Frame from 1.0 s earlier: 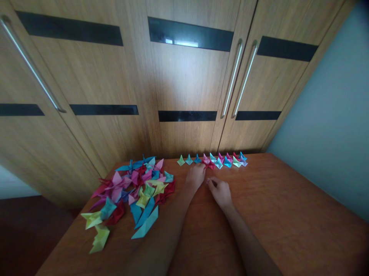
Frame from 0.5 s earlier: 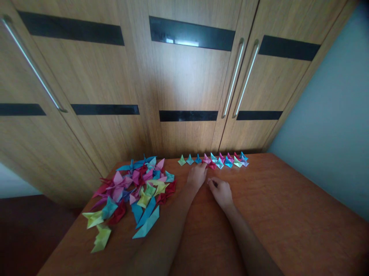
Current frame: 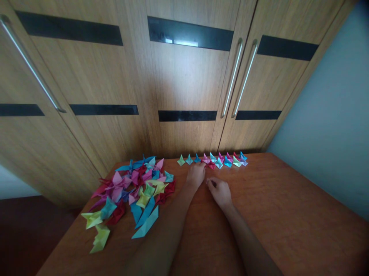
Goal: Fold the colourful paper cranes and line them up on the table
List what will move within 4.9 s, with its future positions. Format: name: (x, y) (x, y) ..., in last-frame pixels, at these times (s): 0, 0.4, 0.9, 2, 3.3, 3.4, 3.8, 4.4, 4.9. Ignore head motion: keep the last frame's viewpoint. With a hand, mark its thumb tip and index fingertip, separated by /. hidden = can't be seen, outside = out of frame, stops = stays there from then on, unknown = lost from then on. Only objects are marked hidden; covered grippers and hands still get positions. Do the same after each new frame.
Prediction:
red paper crane: (161, 198) (161, 198) (161, 198) (162, 198) (178, 207) (178, 205) (182, 203) (195, 170) (195, 167)
left hand: (204, 168)/(206, 167) (206, 169)/(207, 167) (201, 178)/(202, 170) (153, 204)/(160, 201) (171, 211)/(174, 209) (171, 210)/(172, 206) (173, 207)/(175, 204) (196, 171)/(196, 173) (196, 169)/(196, 170)
right hand: (209, 180)/(207, 186) (209, 180)/(207, 186) (208, 181)/(207, 187) (198, 190)/(198, 196) (183, 203)/(183, 206) (185, 200)/(184, 206) (191, 192)/(187, 194) (204, 185)/(200, 186) (204, 184)/(200, 186)

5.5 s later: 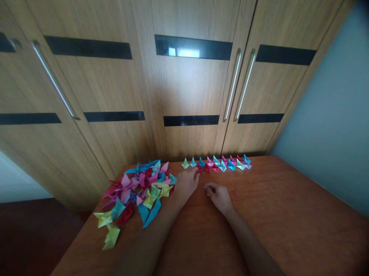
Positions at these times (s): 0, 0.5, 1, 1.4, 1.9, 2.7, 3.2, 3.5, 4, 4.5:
red paper crane: (175, 190) (175, 190) (175, 191) (189, 198) (188, 200) (187, 200) (193, 199) (193, 200) (192, 196) (191, 172)
left hand: (197, 174)/(198, 171) (171, 196)/(173, 190) (172, 195)/(174, 195) (180, 203)/(184, 199) (182, 200)/(183, 198) (182, 200)/(184, 197) (186, 204)/(187, 202) (186, 204)/(188, 198) (185, 201)/(188, 200) (189, 175)/(191, 177)
right hand: (208, 187)/(204, 189) (207, 191)/(202, 192) (206, 190)/(202, 192) (196, 195)/(194, 190) (193, 199)/(193, 199) (193, 198)/(193, 200) (200, 190)/(197, 190) (200, 191)/(198, 191) (203, 187)/(200, 187) (202, 191)/(200, 193)

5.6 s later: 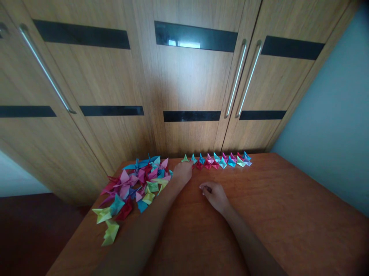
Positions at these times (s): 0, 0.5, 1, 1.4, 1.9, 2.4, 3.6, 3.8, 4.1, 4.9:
yellow paper crane: (111, 233) (111, 233) (110, 233) (111, 231) (181, 196) (194, 191) (188, 173) stops
light blue paper crane: (169, 178) (169, 178) (169, 178) (169, 178) (169, 178) (169, 178) (169, 178) (169, 178) (169, 178) (176, 172)
left hand: (192, 167)/(192, 168) (162, 207)/(166, 201) (106, 241)/(107, 234) (98, 242)/(102, 232) (172, 198)/(176, 195) (186, 192)/(190, 192) (186, 176)/(187, 176) (180, 176)/(181, 175) (166, 174)/(167, 173) (176, 174)/(176, 175)
right hand: (203, 187)/(199, 190) (203, 188)/(199, 190) (203, 190)/(198, 191) (202, 191)/(198, 192) (191, 195)/(189, 193) (200, 185)/(199, 188) stops

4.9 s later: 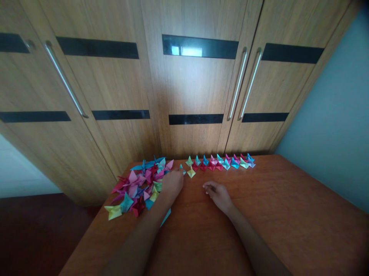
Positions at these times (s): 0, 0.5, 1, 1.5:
light blue paper crane: (182, 170) (204, 193) (199, 192) (199, 193)
left hand: (181, 174)/(181, 175) (196, 196)/(201, 194) (193, 192)/(194, 188) (195, 194)/(196, 190)

